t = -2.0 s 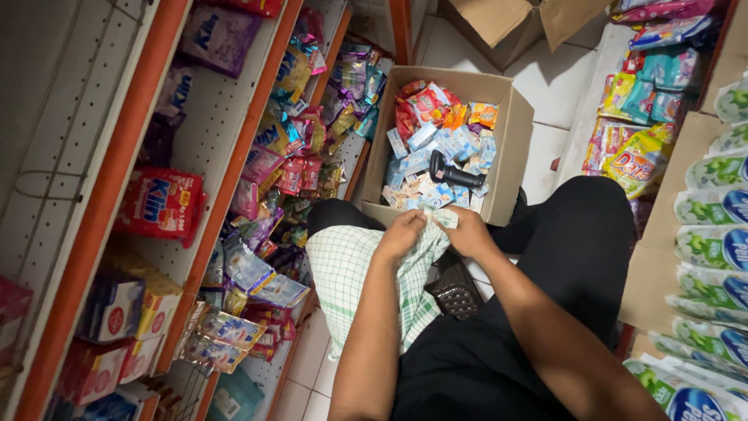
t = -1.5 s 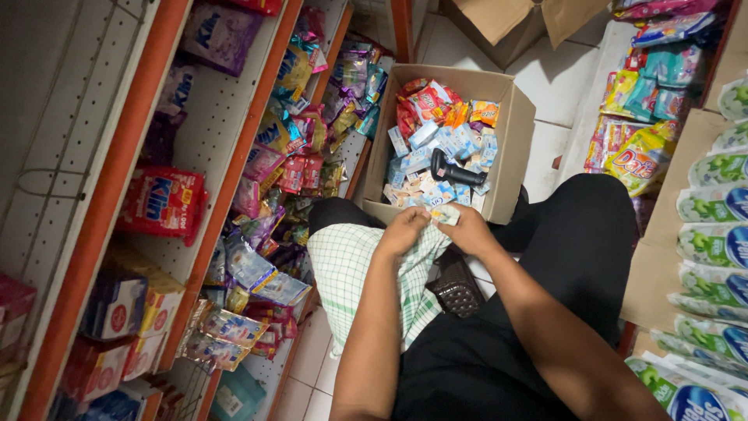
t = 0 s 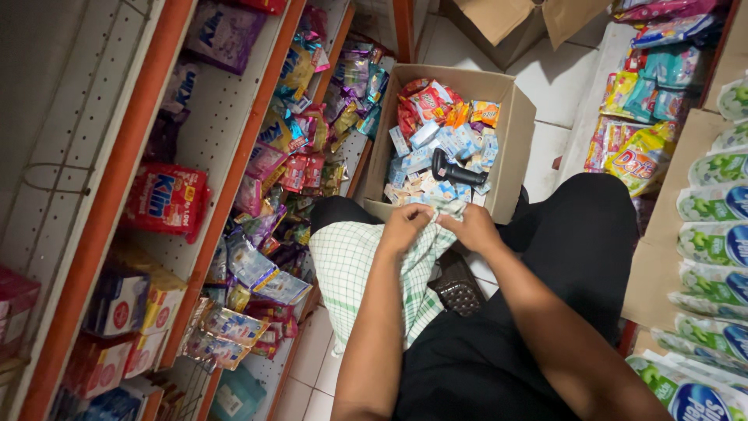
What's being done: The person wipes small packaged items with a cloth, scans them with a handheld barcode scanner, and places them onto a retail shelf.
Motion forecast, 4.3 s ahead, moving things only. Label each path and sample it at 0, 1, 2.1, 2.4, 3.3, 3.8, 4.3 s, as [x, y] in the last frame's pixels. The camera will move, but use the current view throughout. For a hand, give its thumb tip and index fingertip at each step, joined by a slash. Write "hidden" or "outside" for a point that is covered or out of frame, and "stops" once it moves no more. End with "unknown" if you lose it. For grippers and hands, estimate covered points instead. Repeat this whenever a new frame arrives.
orange and yellow packet: hidden [438, 204] [432, 198] [429, 202] [414, 201] [405, 188] [420, 190]
left hand: [431, 215]/[433, 213] [429, 207]/[435, 210] [432, 206]/[437, 199] [432, 205]/[437, 203] [400, 190]/[412, 190] [390, 187]/[398, 182] [408, 192]/[423, 187]
right hand: [440, 220]/[446, 213] [441, 217]/[442, 203] [448, 204]/[452, 216] [449, 205]/[447, 202] [439, 218]/[453, 222] [461, 195]/[455, 191] [433, 205]/[439, 191]

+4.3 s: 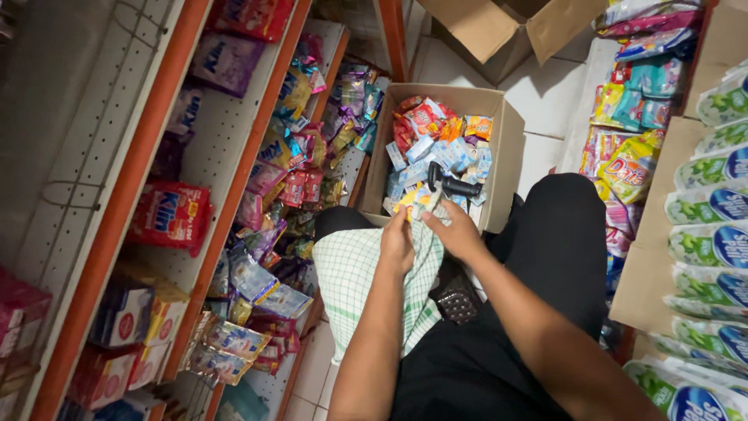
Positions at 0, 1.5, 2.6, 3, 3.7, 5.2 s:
orange and yellow packet: [414, 203] [416, 212] [416, 213] [417, 213] [410, 200] [438, 212]
left hand: [401, 205]/[416, 200] [418, 214]/[417, 210] [422, 219]/[415, 207] [425, 223]/[421, 206] [409, 211]/[405, 196] [426, 218]/[436, 214]
right hand: [426, 217]/[432, 203] [447, 207]/[444, 206] [445, 213]/[444, 203] [444, 213]/[442, 207] [440, 215]/[443, 219] [434, 220]/[434, 214]

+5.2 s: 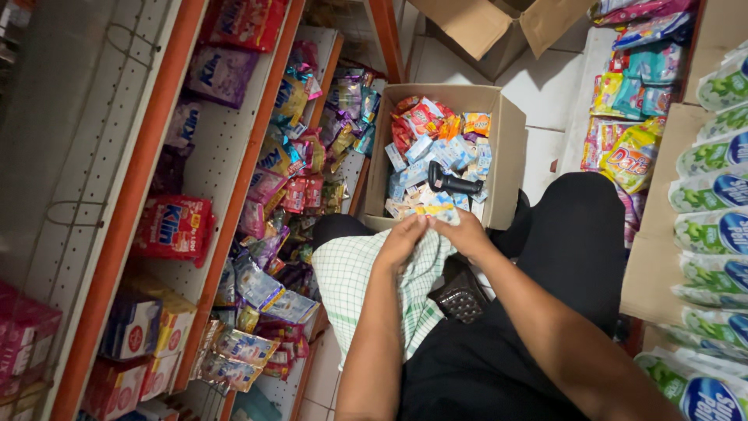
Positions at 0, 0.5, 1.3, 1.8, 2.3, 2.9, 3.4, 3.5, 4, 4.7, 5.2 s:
orange and yellow packet: [437, 213] [436, 213] [434, 213] hidden hidden hidden [410, 210] [405, 212] [396, 212] stops
left hand: [425, 219]/[434, 214] [413, 217]/[422, 217] [422, 228]/[415, 224] [400, 220]/[389, 214] [422, 220]/[427, 223] [421, 229]/[431, 227] [419, 214]/[421, 221] [402, 214]/[411, 212] [393, 210]/[410, 208] [378, 210]/[397, 199] [376, 211]/[398, 201]
right hand: [433, 221]/[432, 214] [431, 228]/[432, 219] [435, 226]/[433, 218] [434, 238]/[423, 227] [434, 218]/[438, 214] [447, 209]/[443, 211] [465, 201]/[462, 197] [456, 206]/[455, 199] [410, 249]/[414, 211] stops

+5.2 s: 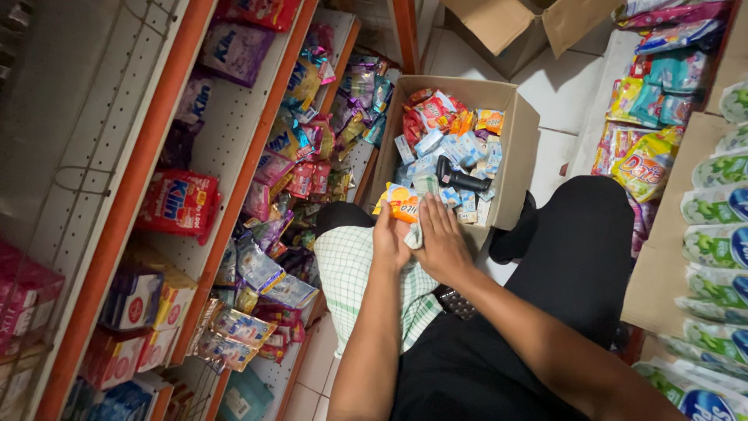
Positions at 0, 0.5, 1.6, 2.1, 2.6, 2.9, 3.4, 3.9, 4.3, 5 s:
orange and yellow packet: [400, 203] [411, 199] [410, 212] [398, 208] [402, 203] [404, 206] [402, 206] [408, 208] [425, 213] [432, 214]
left hand: [383, 201]/[405, 192] [381, 199]/[410, 186] [384, 203]/[398, 200] [363, 206]/[383, 198] [397, 207]/[405, 197] [391, 206]/[405, 198] [378, 205]/[395, 194] [395, 206]/[402, 194] [421, 219]/[430, 214] [429, 219]/[439, 211]
right hand: [410, 239]/[424, 200] [432, 231]/[433, 196] [435, 221]/[434, 217] [450, 211]/[449, 213] [414, 247]/[411, 211] [414, 243]/[422, 204] [415, 248]/[429, 210] [461, 209]/[455, 218] [434, 232]/[440, 204] [443, 221]/[444, 205]

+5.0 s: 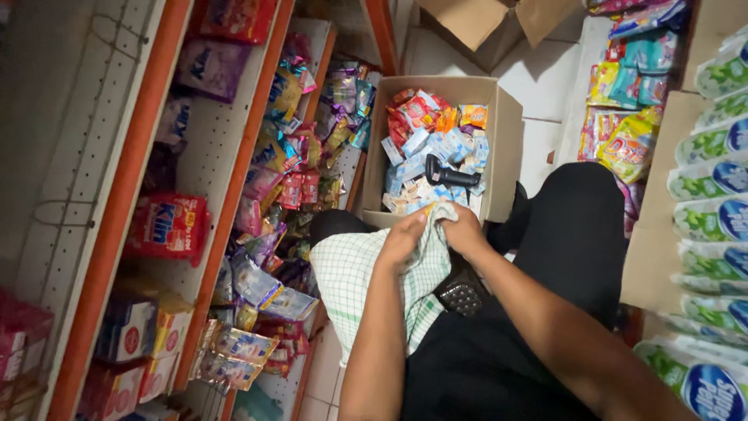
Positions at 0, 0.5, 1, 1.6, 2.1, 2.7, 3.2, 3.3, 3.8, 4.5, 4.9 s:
orange and yellow packet: [428, 212] [414, 208] [401, 205] [382, 207] [391, 203] [399, 205] [406, 207] [405, 205] [403, 211] [396, 211] [380, 208]
left hand: [425, 217]/[434, 209] [409, 209]/[414, 202] [399, 205]/[397, 197] [383, 208]/[387, 203] [376, 200]/[389, 198] [381, 208]/[415, 203] [385, 208]/[409, 199] [398, 209]/[407, 199] [400, 212]/[404, 202] [386, 208]/[390, 200] [372, 208]/[372, 199]
right hand: [439, 218]/[439, 202] [439, 225]/[433, 219] [462, 213]/[458, 210] [406, 256]/[406, 212] [425, 227]/[419, 201] [412, 253]/[403, 211] [417, 235]/[421, 200] [418, 241]/[427, 200] [441, 223]/[435, 214] [433, 236]/[426, 229] [436, 242]/[441, 226]

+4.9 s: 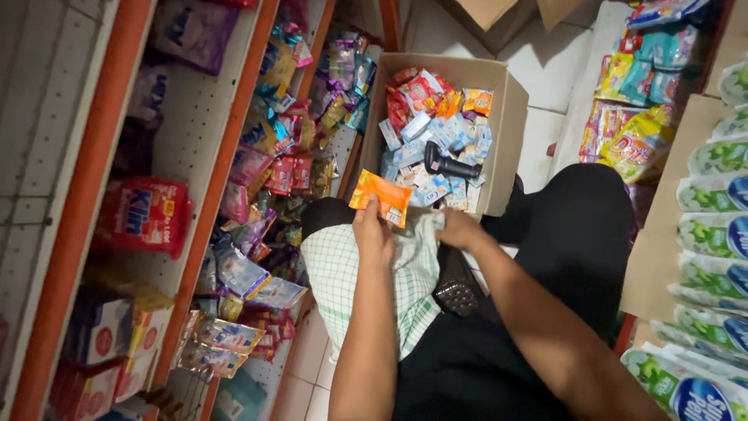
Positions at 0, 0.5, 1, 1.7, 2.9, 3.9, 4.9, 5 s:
white and green checkered cloth: [369, 276] [364, 294] stops
orange and yellow packet: [381, 198] [386, 193] [390, 199] [372, 184] [383, 184] [398, 195] [405, 202] [398, 204]
black handheld barcode scanner: [448, 165] [439, 152] [432, 158] [409, 208] [475, 187] [473, 186] [476, 197] [476, 197]
left hand: [372, 197]/[373, 187] [381, 195]/[384, 192] [387, 199]/[387, 194] [367, 186]/[375, 180] [378, 187]/[378, 182] [393, 195]/[394, 192] [374, 221]/[371, 214] [374, 226]/[377, 219]
right hand: [436, 234]/[441, 217] [447, 175]/[453, 159] [436, 185]/[449, 170] [417, 240]/[420, 218] [467, 195]/[476, 201] [467, 204]/[482, 192] [416, 193]/[405, 185] [411, 198]/[401, 191]

